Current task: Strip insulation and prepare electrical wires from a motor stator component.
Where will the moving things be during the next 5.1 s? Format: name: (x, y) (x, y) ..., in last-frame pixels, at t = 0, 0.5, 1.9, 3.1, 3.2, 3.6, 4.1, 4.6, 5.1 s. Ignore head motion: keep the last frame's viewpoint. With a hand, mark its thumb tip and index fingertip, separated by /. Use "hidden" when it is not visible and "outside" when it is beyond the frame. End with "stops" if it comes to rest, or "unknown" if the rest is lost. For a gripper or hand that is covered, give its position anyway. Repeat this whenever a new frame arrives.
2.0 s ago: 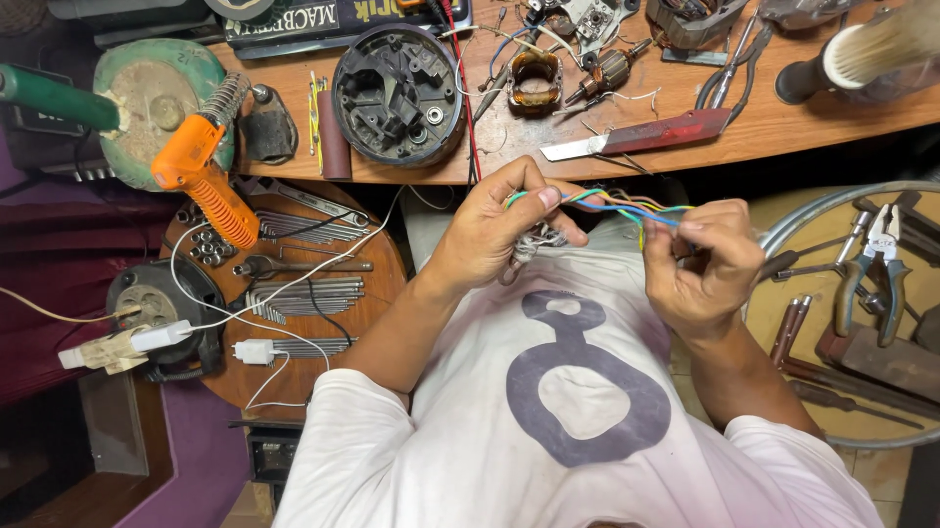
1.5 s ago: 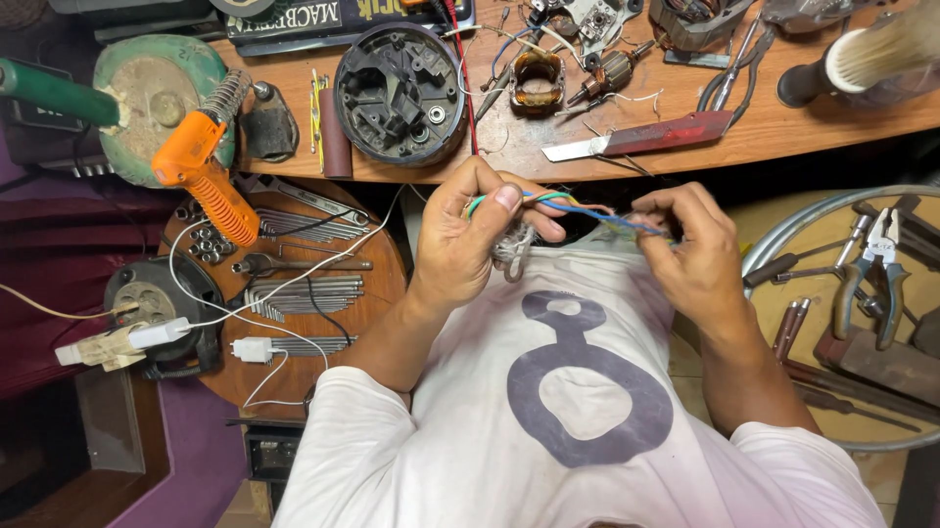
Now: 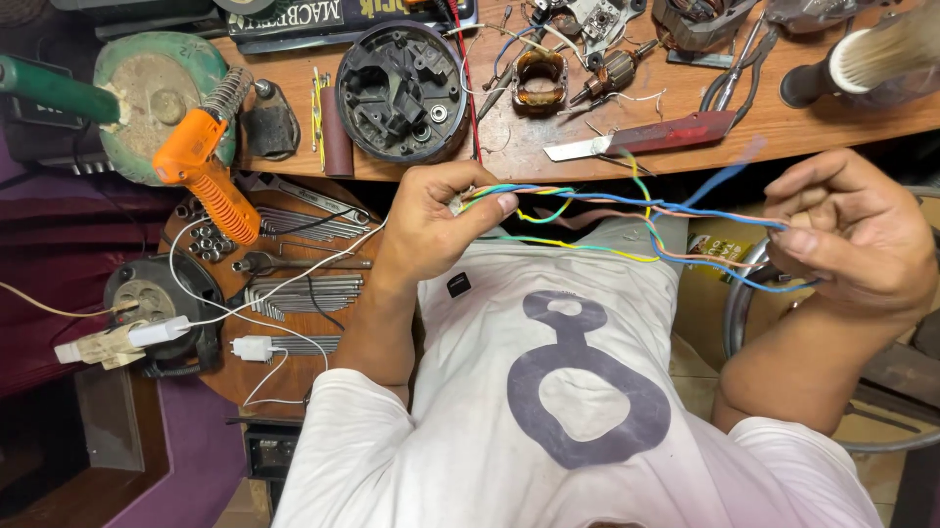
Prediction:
braided cord with exposed colored wires: (566, 199) (554, 214) (593, 158) (558, 181) (563, 183) (582, 184) (562, 170) (570, 191) (596, 176)
left hand: (512, 198)/(510, 206) (504, 219)/(498, 227) (511, 167)/(524, 183) (532, 130)/(551, 153) (537, 139)/(553, 164) (562, 162)/(567, 185) (540, 145)/(559, 164) (555, 162)/(564, 181) (560, 148)/(568, 150)
right hand: (790, 237)/(781, 187) (801, 222)/(824, 178) (744, 265)/(760, 248) (590, 243)/(570, 246) (628, 217)/(630, 209) (671, 153)/(714, 109) (628, 317)/(599, 298) (625, 191)/(636, 186) (676, 299)/(654, 277)

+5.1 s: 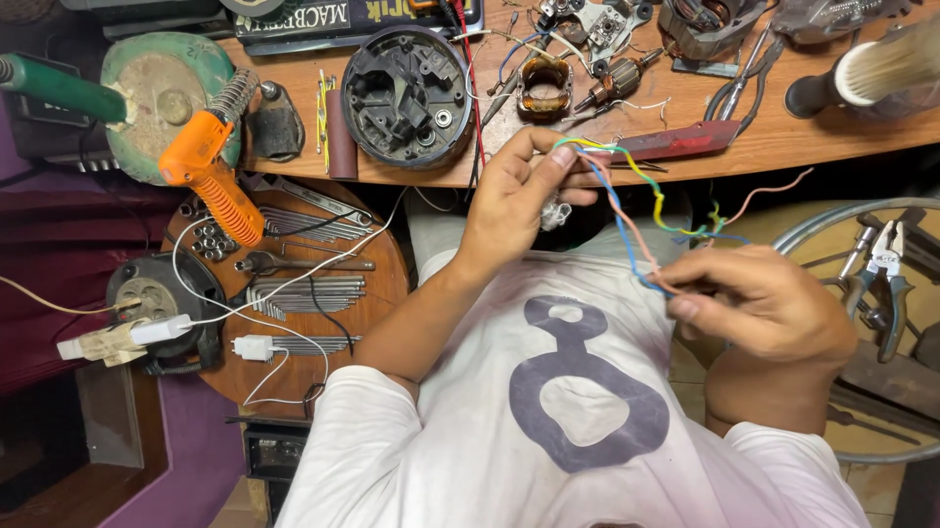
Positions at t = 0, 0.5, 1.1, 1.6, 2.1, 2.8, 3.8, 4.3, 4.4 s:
braided cord with exposed colored wires: (602, 183) (541, 220) (488, 235) (551, 215) (602, 205) (588, 202) (546, 214) (610, 211) (618, 204)
left hand: (567, 156)/(574, 157) (534, 174)/(531, 171) (473, 179)/(475, 180) (543, 181)/(545, 172) (581, 184)/(587, 176) (571, 176)/(552, 170) (541, 197)/(529, 170) (592, 224)/(594, 189) (610, 226)/(610, 199)
right hand: (680, 308)/(658, 285) (657, 243)/(648, 169) (667, 257)/(662, 225) (646, 215)/(646, 202) (632, 188)/(641, 176) (605, 263)/(627, 260) (711, 217)/(705, 181) (650, 186)/(654, 186) (662, 179)/(666, 177)

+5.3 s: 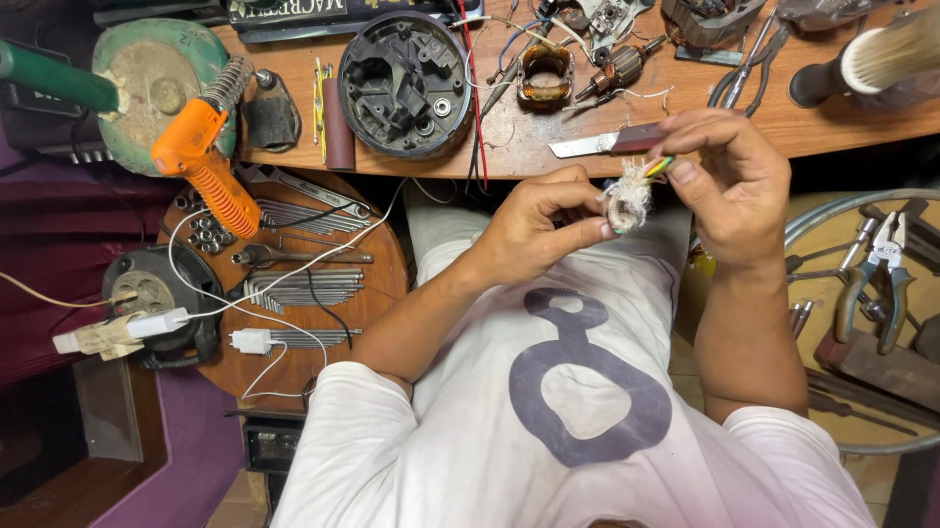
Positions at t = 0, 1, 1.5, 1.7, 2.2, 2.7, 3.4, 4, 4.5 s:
braided cord with exposed colored wires: (632, 191) (633, 185) (577, 163) (576, 160) (584, 167) (626, 172) (599, 153) (600, 153) (592, 156)
red-handled utility knife: (629, 139) (629, 139) (629, 139) (629, 139) (625, 154) (712, 174) (627, 205) (629, 216) (622, 218)
left hand: (612, 228)/(615, 222) (620, 225)/(637, 201) (577, 202)/(595, 193) (574, 197)/(590, 186) (580, 202)/(598, 191) (623, 209)/(620, 208) (596, 192)/(595, 169) (596, 192)/(600, 175) (594, 193)/(593, 184)
right hand: (676, 161)/(676, 152) (663, 170)/(658, 173) (647, 202)/(637, 195) (654, 175)/(648, 163) (649, 174)/(640, 148) (636, 201)/(642, 186) (643, 225)/(633, 179) (631, 224)/(618, 175) (628, 224)/(613, 181)

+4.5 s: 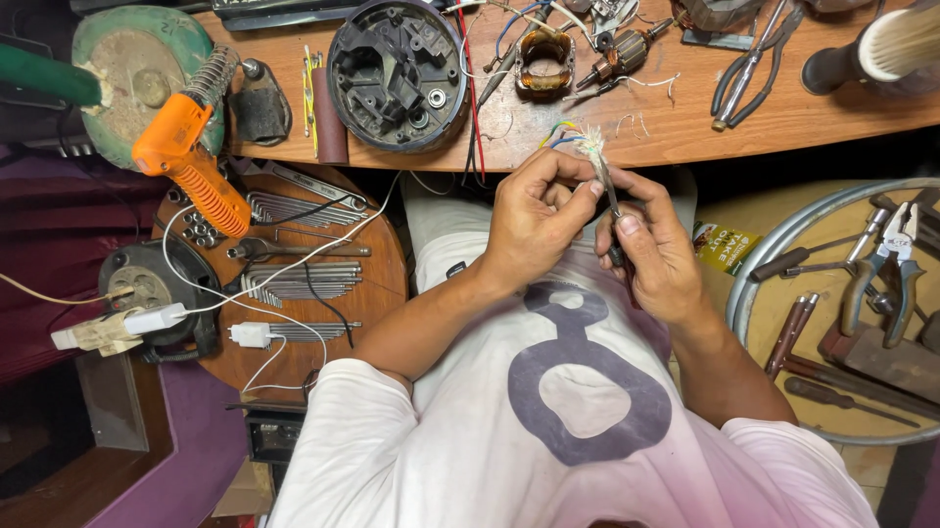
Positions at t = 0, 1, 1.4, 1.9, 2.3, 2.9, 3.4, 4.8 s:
braided cord with exposed colored wires: (590, 148) (593, 150) (591, 149) (588, 158) (598, 159) (605, 170) (587, 158) (596, 167)
red-handled utility knife: (617, 227) (618, 223) (617, 223) (613, 198) (661, 197) (678, 185) (645, 205) (629, 222)
left hand: (592, 187)/(591, 178) (598, 187)/(597, 176) (595, 186)/(595, 177) (597, 193)/(601, 189) (601, 188)/(601, 181) (599, 204)/(604, 192) (584, 187)/(587, 170) (593, 198)/(598, 183)
right hand: (627, 218)/(611, 174) (628, 217)/(614, 179) (629, 218)/(612, 181) (626, 198)/(612, 180) (636, 187)/(629, 169) (643, 180)/(635, 178) (663, 191)/(608, 164) (641, 191)/(613, 184)

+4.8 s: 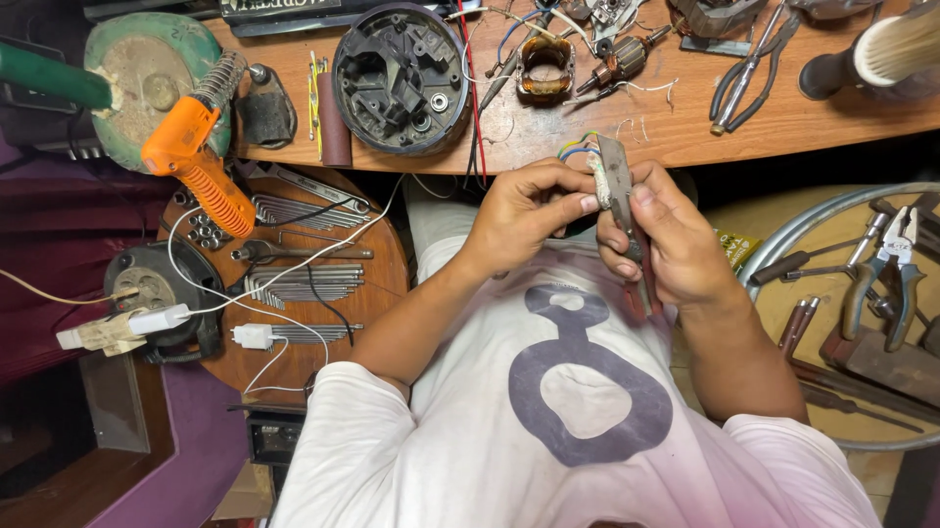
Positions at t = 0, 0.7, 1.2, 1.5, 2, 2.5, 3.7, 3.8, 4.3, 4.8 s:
braided cord with exposed colored wires: (596, 169) (591, 161) (592, 165) (594, 163) (598, 166) (611, 179) (595, 151) (594, 149) (593, 154) (588, 147)
red-handled utility knife: (629, 223) (613, 216) (608, 202) (609, 192) (657, 193) (644, 191) (622, 203) (624, 203) (628, 203) (625, 194)
left hand: (593, 200)/(598, 184) (586, 195)/(586, 178) (590, 195)/(589, 189) (595, 193)/(598, 192) (594, 203)/(594, 187) (607, 209)/(604, 194) (585, 188)/(587, 161) (580, 191)/(583, 163) (583, 193)/(587, 166) (591, 181)/(582, 164)
right hand: (641, 192)/(613, 185) (623, 216)/(612, 184) (611, 206)/(608, 185) (616, 201)/(610, 186) (629, 199)/(627, 169) (627, 179)/(617, 195) (627, 216)/(611, 187) (631, 217)/(612, 189) (630, 210)/(614, 185) (624, 202)/(614, 175)

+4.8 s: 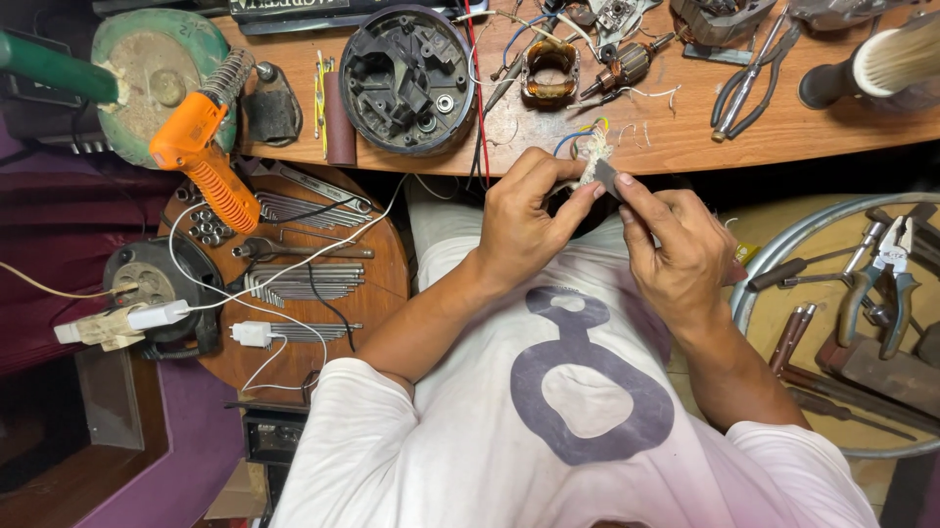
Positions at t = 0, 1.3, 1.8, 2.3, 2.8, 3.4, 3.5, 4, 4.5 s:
braided cord with exposed colored wires: (595, 151) (623, 188) (612, 183) (611, 172) (604, 188) (605, 181) (605, 184) (584, 167) (590, 172)
red-handled utility knife: (630, 198) (672, 183) (673, 187) (655, 189) (660, 179) (668, 192) (664, 184) (633, 193) (617, 215)
left hand: (597, 184)/(589, 167) (622, 142)/(597, 130) (612, 213)/(601, 199) (601, 198)/(601, 171) (592, 192)/(594, 188) (599, 192)/(601, 184) (594, 191)/(595, 186) (592, 202)/(566, 163) (587, 210)/(574, 177)
right hand: (628, 206)/(619, 180) (638, 188)/(639, 186) (619, 197)/(623, 179) (660, 201)/(641, 159) (623, 191)/(625, 177) (615, 187)/(622, 171) (623, 182)/(619, 176) (647, 209)/(640, 166) (640, 231)/(611, 199)

